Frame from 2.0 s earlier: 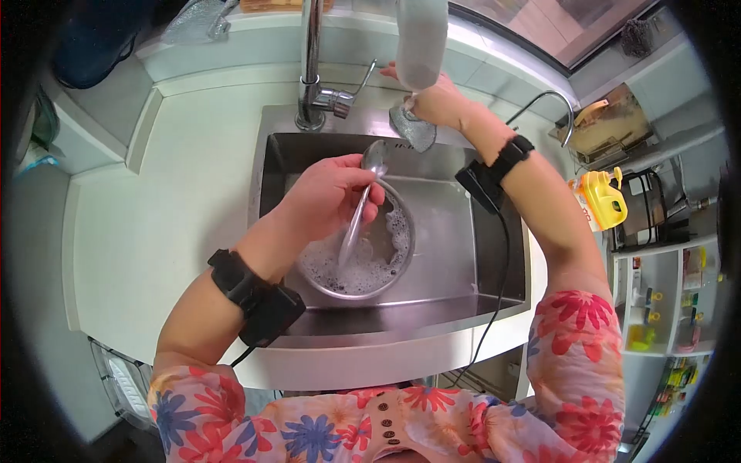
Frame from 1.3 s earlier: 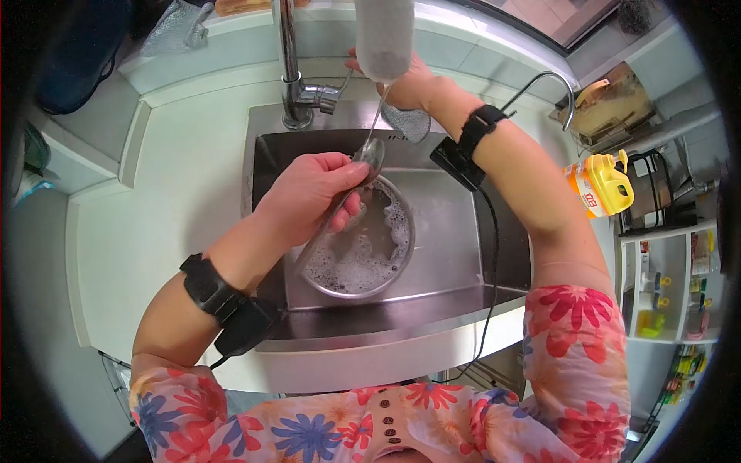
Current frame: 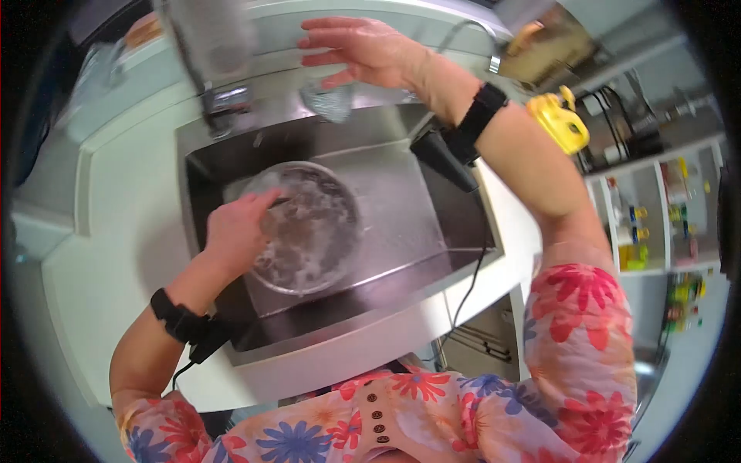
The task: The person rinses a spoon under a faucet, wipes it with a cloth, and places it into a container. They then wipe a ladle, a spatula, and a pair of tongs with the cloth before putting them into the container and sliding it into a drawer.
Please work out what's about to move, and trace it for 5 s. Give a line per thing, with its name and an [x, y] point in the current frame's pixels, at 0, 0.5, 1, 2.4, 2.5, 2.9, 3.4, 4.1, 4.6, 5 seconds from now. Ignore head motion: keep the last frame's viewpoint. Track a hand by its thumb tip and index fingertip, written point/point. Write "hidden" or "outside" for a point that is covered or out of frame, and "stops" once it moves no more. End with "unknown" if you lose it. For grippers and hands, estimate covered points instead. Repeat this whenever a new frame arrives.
small steel spoon: [276, 204] hidden hidden [573, 296] [573, 300] [576, 316] [576, 318] [574, 320] [573, 329] [572, 317]
beige cloth with blue trim: hidden hidden [585, 312] [592, 294] [587, 290] [565, 298] [579, 292] [566, 306] stops
left hand: [265, 224]/[282, 195] [322, 227]/[339, 206] [341, 226]/[336, 219] [577, 298]/[574, 290] [580, 311]/[580, 308] [579, 318]/[578, 315] [585, 310]/[585, 312] [586, 299]/[589, 292] [585, 304]/[584, 300] [582, 307]/[583, 292]
right hand: [313, 37]/[302, 34] [693, 241]/[706, 230] [573, 368]/[569, 361] [596, 310]/[593, 307] [586, 308]/[587, 305] [579, 304]/[580, 299] [592, 302]/[588, 292] [589, 301]/[580, 298] stops

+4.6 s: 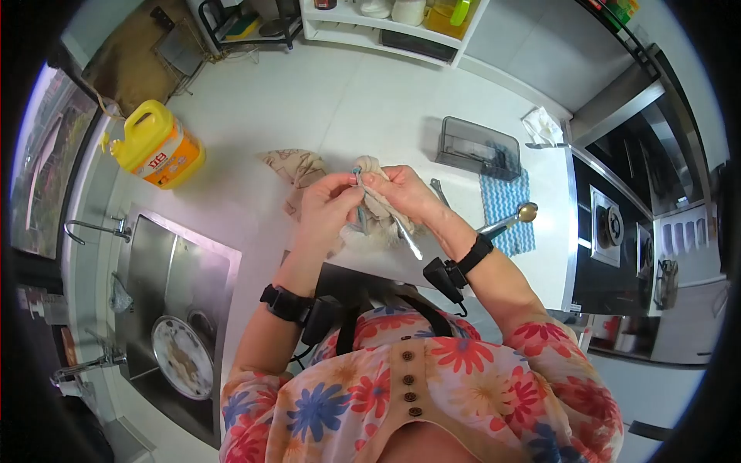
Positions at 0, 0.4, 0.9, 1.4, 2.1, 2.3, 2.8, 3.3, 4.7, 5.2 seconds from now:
small steel spoon: [396, 225] [364, 219] [281, 202] [261, 214] [318, 189] [341, 193] [345, 188] [433, 167] [505, 145] [505, 143]
beige cloth with blue trim: [376, 199] [382, 202] [392, 170] [398, 145] stops
tan patterned cloth: [296, 174] [296, 174] [296, 174] [299, 185] [348, 191] [347, 202] [363, 227] [408, 219] [496, 262] [496, 263]
left hand: [361, 187]/[360, 181] [365, 193]/[353, 171] [292, 216]/[299, 205] [272, 218]/[275, 204] [325, 200]/[335, 190] [340, 210]/[348, 207] [313, 159]/[316, 164] [388, 163]/[393, 168] [474, 144]/[474, 143] [474, 143]/[473, 144]
right hand: [363, 176]/[359, 191] [364, 169]/[360, 190] [384, 159]/[398, 152] [312, 169]/[310, 171] [351, 159]/[343, 161] [342, 172]/[337, 169] [349, 201]/[350, 177] [409, 199]/[411, 176] [496, 243]/[483, 227] [496, 244]/[482, 229]

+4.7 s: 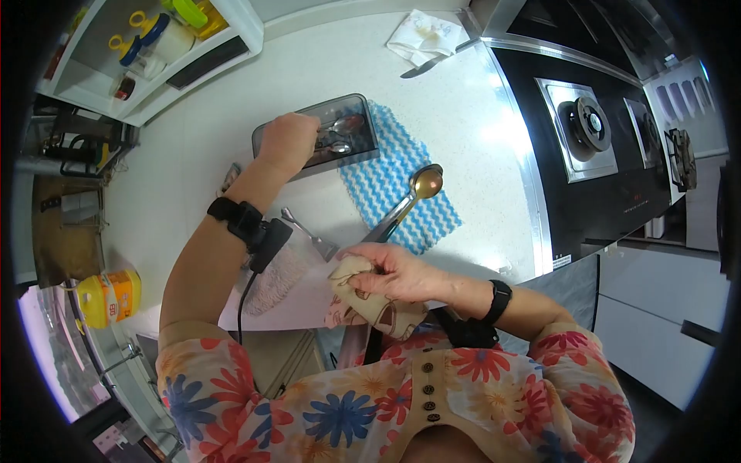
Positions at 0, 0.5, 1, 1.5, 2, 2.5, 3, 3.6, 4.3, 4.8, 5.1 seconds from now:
tan patterned cloth: [370, 299] [371, 300] [372, 298] [374, 297] [376, 297] [376, 295] [376, 294] [375, 297] [375, 294] [377, 294] [352, 282]
small steel spoon: [323, 150] [323, 150] [323, 150] [321, 152] [325, 157] [335, 136] [333, 138] [336, 143] [336, 129] [322, 128] [322, 128]
left hand: [307, 136]/[310, 134] [306, 137]/[309, 136] [308, 139]/[309, 139] [308, 150]/[308, 144] [315, 157]/[312, 153] [326, 143]/[321, 135] [321, 140]/[315, 137] [321, 147]/[318, 140] [322, 131]/[323, 127] [287, 133]/[285, 127] [350, 286]/[353, 249]

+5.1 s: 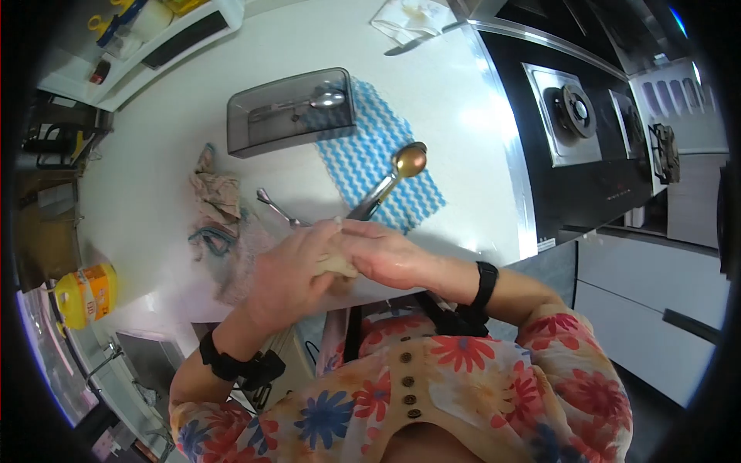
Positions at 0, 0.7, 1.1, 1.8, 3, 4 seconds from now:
tan patterned cloth: [333, 266] [249, 265] stops
gold spoon with green handle: [386, 188] [373, 204] [373, 199] [288, 164] [318, 38] [276, 127]
large steel spoon: [380, 186] [361, 207] [362, 210] hidden [278, 118] [261, 118]
left hand: [332, 269]/[335, 230] [275, 237]/[280, 224] [272, 220]/[279, 211] [266, 193]/[286, 167] [237, 128]/[254, 118] [236, 142]/[252, 124]
right hand: [341, 229]/[325, 227] [381, 211]/[366, 203] [382, 205]/[370, 198] [316, 162]/[302, 153] [310, 57]/[304, 49] [282, 133]/[279, 123]

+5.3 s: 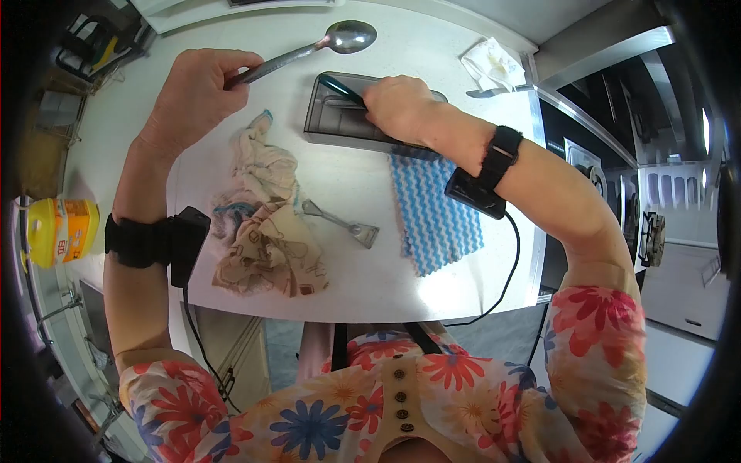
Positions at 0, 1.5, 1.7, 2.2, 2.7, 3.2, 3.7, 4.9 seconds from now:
gray translucent container: [370, 116] [385, 117] [377, 116] [377, 116] [377, 116] [377, 116] [378, 117] [362, 157]
gold spoon with green handle: [361, 102] [376, 113] stops
large steel spoon: [299, 54] [374, 117] [364, 117] [364, 117] [364, 117] [364, 117] [364, 117] [373, 165]
small steel spatula: [342, 223] [342, 223] [342, 223] [350, 213] [371, 135] [370, 135] [376, 134] hidden
left hand: [236, 86]/[253, 63] [343, 117]/[352, 108] [319, 112]/[327, 98] [274, 246]/[281, 230] [268, 245]/[275, 228] [270, 167]/[273, 161] [311, 74]/[309, 67] [337, 160]/[337, 161]
right hand: [368, 117]/[379, 112] [452, 138]/[449, 132] [410, 209]/[406, 197] [368, 222]/[368, 212] [394, 136]/[393, 131] [393, 138]/[392, 135] [448, 132]/[453, 135] [406, 185]/[421, 183]

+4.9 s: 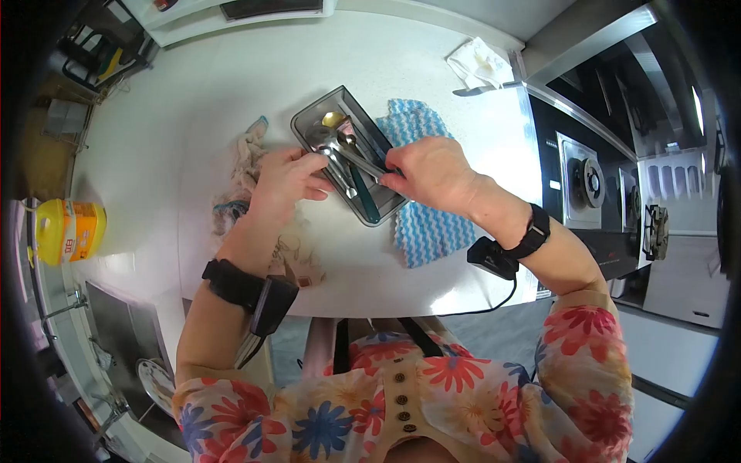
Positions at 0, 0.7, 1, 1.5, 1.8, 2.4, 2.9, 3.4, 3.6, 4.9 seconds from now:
gray translucent container: [351, 155] [351, 160] [351, 160] [360, 160] [363, 166] stops
gold spoon with green handle: [352, 166] [352, 166] [345, 154] [331, 151] [318, 149] [372, 155] [367, 179] stops
large steel spoon: [361, 162] [367, 144] [410, 135] [422, 140] [425, 138] [441, 158] [433, 155] [438, 159] [441, 156] [386, 176]
small pink-handled utensil: [353, 139] [353, 139] [353, 139] [353, 139] [353, 139] [353, 139] [360, 165] [365, 187] [398, 176] [359, 133]
left hand: [325, 157]/[327, 159] [331, 171]/[311, 177] [378, 188]/[363, 181] [343, 182]/[339, 170] [276, 154]/[286, 147] [346, 133]/[349, 135] [353, 155]/[361, 159] [354, 167]/[353, 168] [370, 161]/[373, 160] [364, 177]/[369, 157]
right hand: [391, 178]/[406, 176] [400, 168]/[385, 145] [438, 171]/[428, 147] [452, 171]/[440, 148] [456, 172]/[444, 148] [458, 198]/[454, 173] [448, 196]/[446, 171] [454, 197]/[451, 174] [457, 194]/[453, 173] [379, 159]/[382, 182]

